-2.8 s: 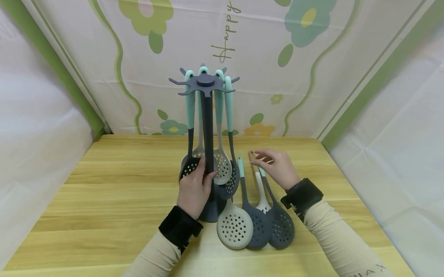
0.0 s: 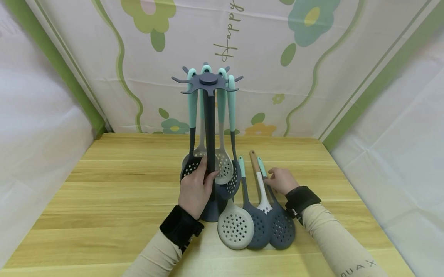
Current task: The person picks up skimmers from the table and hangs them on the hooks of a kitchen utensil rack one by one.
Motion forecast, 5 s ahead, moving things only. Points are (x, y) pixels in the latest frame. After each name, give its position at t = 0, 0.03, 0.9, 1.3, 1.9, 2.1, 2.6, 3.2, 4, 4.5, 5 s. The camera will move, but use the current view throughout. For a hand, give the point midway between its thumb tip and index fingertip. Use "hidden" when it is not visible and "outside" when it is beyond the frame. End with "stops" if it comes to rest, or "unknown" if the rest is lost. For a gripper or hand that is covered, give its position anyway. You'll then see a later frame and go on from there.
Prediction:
right hand: (268, 178) (268, 179) (268, 183) stops

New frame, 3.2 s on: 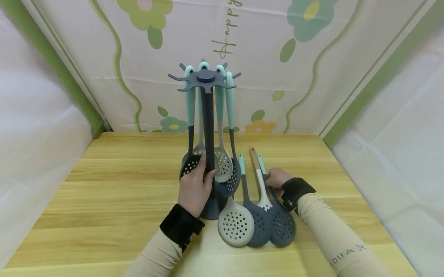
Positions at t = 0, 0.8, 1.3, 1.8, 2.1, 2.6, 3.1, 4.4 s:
dark skimmer with mint handle: (276, 202) (277, 202) (277, 201) (277, 200) (278, 200) (278, 199) (281, 195) (280, 187)
right hand: (268, 188) (268, 187) (268, 186) (268, 185) (268, 183) (268, 183) (271, 179) (268, 171)

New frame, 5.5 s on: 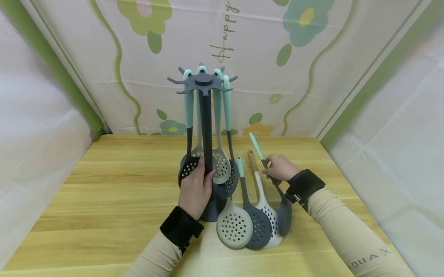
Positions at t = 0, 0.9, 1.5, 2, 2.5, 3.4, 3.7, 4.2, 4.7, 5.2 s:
dark skimmer with mint handle: (277, 187) (275, 184) (277, 180) (276, 177) (276, 175) (275, 169) (273, 167) (272, 164) (270, 159) (269, 154)
right hand: (264, 169) (262, 168) (265, 164) (264, 161) (264, 161) (264, 156) (263, 155) (264, 152) (265, 150) (264, 146)

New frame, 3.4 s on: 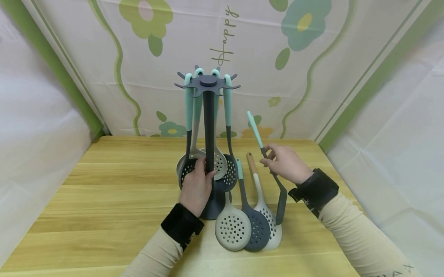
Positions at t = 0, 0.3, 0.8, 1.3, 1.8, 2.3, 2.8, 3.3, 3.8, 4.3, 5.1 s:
dark skimmer with mint handle: (273, 171) (271, 169) (270, 166) (268, 161) (267, 156) (262, 153) (259, 153) (256, 153) (253, 152) (250, 151) (244, 148)
left hand: (211, 166) (211, 165) (212, 166) (212, 166) (212, 167) (209, 160) (210, 155) stops
right hand: (263, 158) (261, 157) (262, 154) (263, 152) (262, 148) (257, 147) (253, 148) (250, 149) (247, 146) (244, 146) (239, 145)

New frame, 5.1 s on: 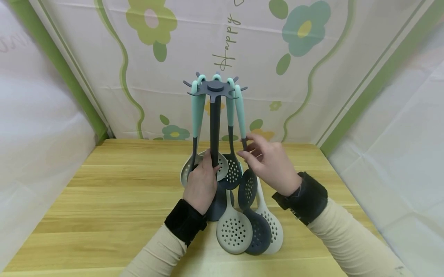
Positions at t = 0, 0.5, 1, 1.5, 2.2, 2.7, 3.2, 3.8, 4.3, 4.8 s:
dark skimmer with mint handle: (246, 151) (241, 147) (239, 147) stops
right hand: (240, 148) (236, 148) (234, 148) (233, 148) (232, 149) (241, 155) (247, 158) (250, 163) (251, 168) (258, 175)

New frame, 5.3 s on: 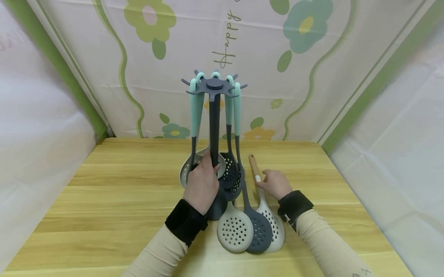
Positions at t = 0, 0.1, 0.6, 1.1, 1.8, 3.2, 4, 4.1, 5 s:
white skimmer with wooden handle: (263, 199) (263, 199) (263, 200) (263, 200) (269, 187) (273, 155) (267, 148) (265, 149) (260, 153)
right hand: (260, 181) (260, 182) (258, 189) (258, 189) (267, 170) (272, 146) (266, 145) (265, 146) (259, 152)

